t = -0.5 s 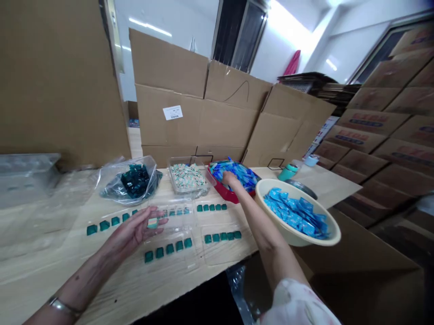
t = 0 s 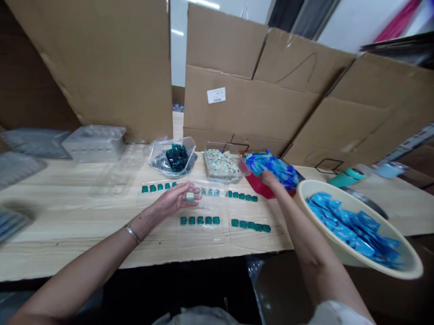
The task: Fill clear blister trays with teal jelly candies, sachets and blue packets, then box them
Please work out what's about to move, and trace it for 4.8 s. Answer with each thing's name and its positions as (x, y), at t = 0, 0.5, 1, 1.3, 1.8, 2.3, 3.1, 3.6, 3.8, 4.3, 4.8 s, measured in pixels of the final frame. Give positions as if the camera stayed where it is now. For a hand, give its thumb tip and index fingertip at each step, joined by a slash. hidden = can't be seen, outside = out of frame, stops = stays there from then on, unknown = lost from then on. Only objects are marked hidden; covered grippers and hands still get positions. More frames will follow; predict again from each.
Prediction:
clear blister tray: (202, 196) (204, 198) (206, 200) (201, 197) (202, 197) (207, 199) (161, 182) (95, 245) (104, 244) (134, 232) (131, 231)
clear tray with five teal candies: (159, 190) (159, 190) (159, 190) (159, 190) (159, 190) (159, 190) (160, 189) (160, 188) (140, 188) (115, 231) (110, 234)
slim blue tube: (263, 172) (259, 157) (209, 184) (207, 183) (207, 184) (209, 186) (156, 170) (70, 245) (73, 245) (98, 237) (92, 236)
light blue packet: hidden hidden hidden hidden (346, 224) (283, 195) (170, 185) (113, 235) (123, 233) (152, 217) (147, 223)
small white and green sachet: (190, 196) (189, 197) (194, 198) (194, 197) (195, 198) (196, 202) (135, 198) (65, 283) (72, 281) (103, 272) (94, 273)
left hand: (192, 185)/(195, 185) (191, 185)/(196, 185) (194, 189)/(200, 187) (193, 190)/(201, 187) (193, 189)/(201, 187) (195, 191)/(201, 189) (134, 184)/(144, 180) (56, 273)/(66, 259) (64, 271)/(72, 257) (91, 259)/(108, 243) (93, 257)/(95, 245)
right hand: (259, 176)/(260, 177) (261, 161)/(260, 163) (219, 188)/(218, 181) (299, 195)/(292, 192) (352, 238)/(336, 228) (291, 197)/(289, 189) (208, 180)/(202, 179) (163, 201)/(158, 204) (158, 193)/(153, 195) (128, 246)/(138, 245) (146, 218)/(152, 201)

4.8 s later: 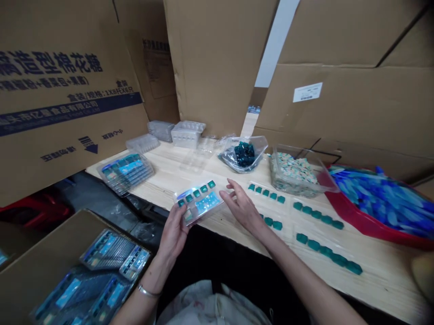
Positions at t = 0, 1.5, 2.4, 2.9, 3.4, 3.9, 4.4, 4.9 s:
clear blister tray: (200, 203) (150, 191) (154, 192) (154, 192) (154, 192) hidden hidden hidden
clear blister tray: hidden (196, 162) (208, 166) (266, 191) (273, 198) (271, 196) stops
clear tray with five teal candies: (198, 196) (153, 186) (154, 190) (154, 190) hidden hidden hidden hidden
light blue packet: (207, 203) (157, 191) (155, 191) (155, 191) (155, 191) hidden hidden hidden
small white and green sachet: (189, 216) hidden (148, 205) (148, 205) hidden hidden hidden hidden
left hand: (188, 206)/(187, 200) (164, 205)/(153, 195) (207, 185)/(210, 180) (252, 186)/(248, 176) (264, 182)/(263, 180) (259, 183)/(261, 182) stops
right hand: (222, 194)/(225, 184) (239, 210)/(242, 206) (267, 208)/(266, 188) (292, 188)/(291, 177) (323, 174)/(315, 173) (302, 184)/(297, 178) (300, 183)/(292, 179) (304, 185)/(294, 181)

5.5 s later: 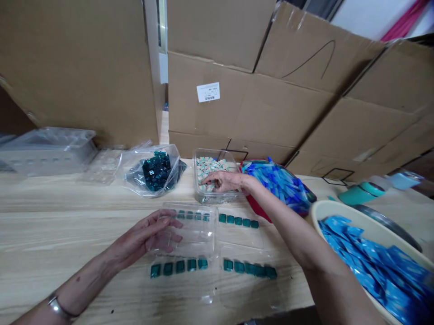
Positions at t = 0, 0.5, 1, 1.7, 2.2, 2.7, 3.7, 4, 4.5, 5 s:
clear blister tray: (183, 230) (184, 232) (183, 231) (184, 232) (181, 232) (181, 233) (181, 233) (181, 232) (177, 229) (168, 241)
small white and green sachet: hidden hidden hidden hidden hidden hidden hidden (209, 170) (178, 208) (160, 238)
left hand: (171, 220)/(177, 215) (169, 221)/(175, 214) (168, 220)/(175, 214) (168, 220)/(174, 215) (166, 221)/(175, 215) (166, 220)/(174, 215) (167, 221)/(174, 216) (166, 220)/(174, 215) (161, 212)/(173, 213) (159, 217)/(168, 222)
right hand: (214, 192)/(201, 187) (207, 192)/(198, 185) (214, 175)/(209, 174) (220, 174)/(218, 173) (207, 180)/(208, 182) (207, 178)/(206, 179) (207, 175)/(205, 177) (208, 173)/(206, 174) (181, 213)/(183, 204) (166, 235)/(161, 238)

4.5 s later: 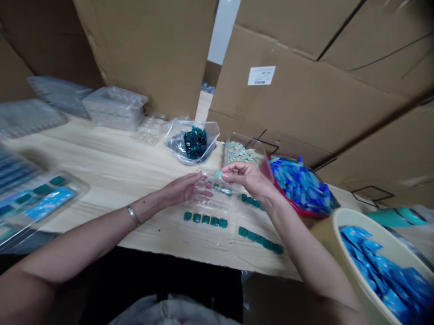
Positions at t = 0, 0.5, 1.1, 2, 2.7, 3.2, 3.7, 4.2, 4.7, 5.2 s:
small white and green sachet: (219, 174) (199, 193) stops
left hand: (202, 175)/(209, 179) (202, 177)/(208, 183) (202, 177)/(209, 181) (203, 178)/(208, 180) (203, 177)/(209, 180) (203, 177)/(210, 180) (203, 177)/(209, 181) (202, 179)/(207, 183) (205, 180)/(210, 180) (206, 183)/(211, 182)
right hand: (222, 177)/(222, 172) (204, 192)/(200, 193) (204, 193)/(200, 190) (249, 161)/(246, 163) (243, 162)/(244, 163) (242, 169)/(241, 169) (237, 166)/(240, 163) (202, 193)/(200, 198) (250, 158)/(245, 152) (288, 194)/(290, 192)

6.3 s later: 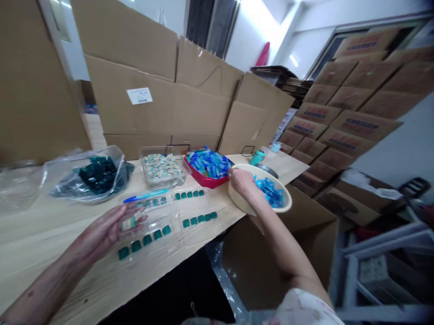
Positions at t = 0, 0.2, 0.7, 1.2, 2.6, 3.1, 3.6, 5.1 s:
clear blister tray: (148, 215) (149, 215) (147, 215) (146, 214) (146, 211) (73, 248) outside outside
clear tray with five teal candies: (146, 243) (146, 243) (146, 243) (146, 243) (146, 243) (146, 243) (156, 241) outside
slim blue tube: (146, 196) (146, 196) (145, 197) (143, 198) (143, 196) (64, 226) outside outside
light blue packet: hidden hidden (256, 191) (254, 177) (158, 211) (94, 241) outside outside
small white and green sachet: (129, 224) (130, 224) (129, 225) (127, 227) (125, 225) (16, 300) outside hidden
left hand: (130, 210)/(136, 202) (131, 212)/(136, 202) (131, 211)/(137, 205) (127, 210)/(136, 202) (123, 209)/(133, 203) (11, 267)/(40, 246) outside unknown
right hand: (231, 177)/(227, 176) (253, 189)/(252, 187) (255, 195)/(254, 195) (258, 172)/(260, 170) (246, 179)/(246, 176) (157, 282)/(156, 270) (171, 265)/(164, 274) outside/(56, 310)

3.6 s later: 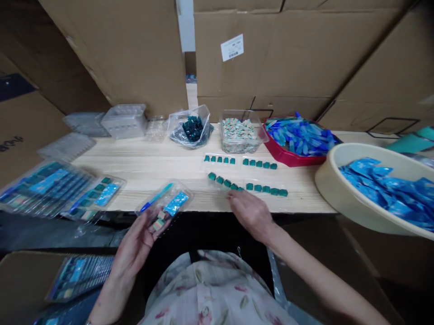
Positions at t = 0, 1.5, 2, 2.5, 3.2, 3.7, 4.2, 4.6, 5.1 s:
clear blister tray: (163, 208) (152, 215) (91, 196) (95, 194) (95, 194) (95, 194) (95, 194) (95, 194) hidden
clear blister tray: hidden hidden hidden (148, 129) (153, 126) (199, 131) (230, 158) (232, 163) (226, 158)
clear tray with five teal candies: (225, 184) (149, 207) (86, 193) (84, 193) (84, 193) (84, 193) (84, 193) hidden hidden
slim blue tube: (155, 199) (141, 199) hidden hidden hidden hidden hidden hidden hidden
light blue packet: (176, 203) (165, 214) (100, 191) (105, 191) (105, 191) (105, 191) (105, 191) (105, 191) hidden
small white and green sachet: (157, 225) (133, 240) hidden hidden (82, 210) (82, 210) (82, 210) hidden hidden
left hand: (151, 214)/(154, 208) (120, 216)/(129, 208) (56, 207)/(66, 206) (66, 194)/(40, 196) (172, 119)/(169, 114) (171, 143)/(171, 135) (210, 155)/(211, 148) (220, 154)/(220, 150) (216, 154)/(215, 151)
right hand: (233, 204)/(227, 208) (175, 198)/(174, 191) (105, 177)/(108, 180) (130, 171)/(140, 173) (206, 178)/(207, 184) (231, 134)/(228, 129) (256, 163)/(257, 155) (283, 146)/(279, 145) (252, 131)/(246, 132)

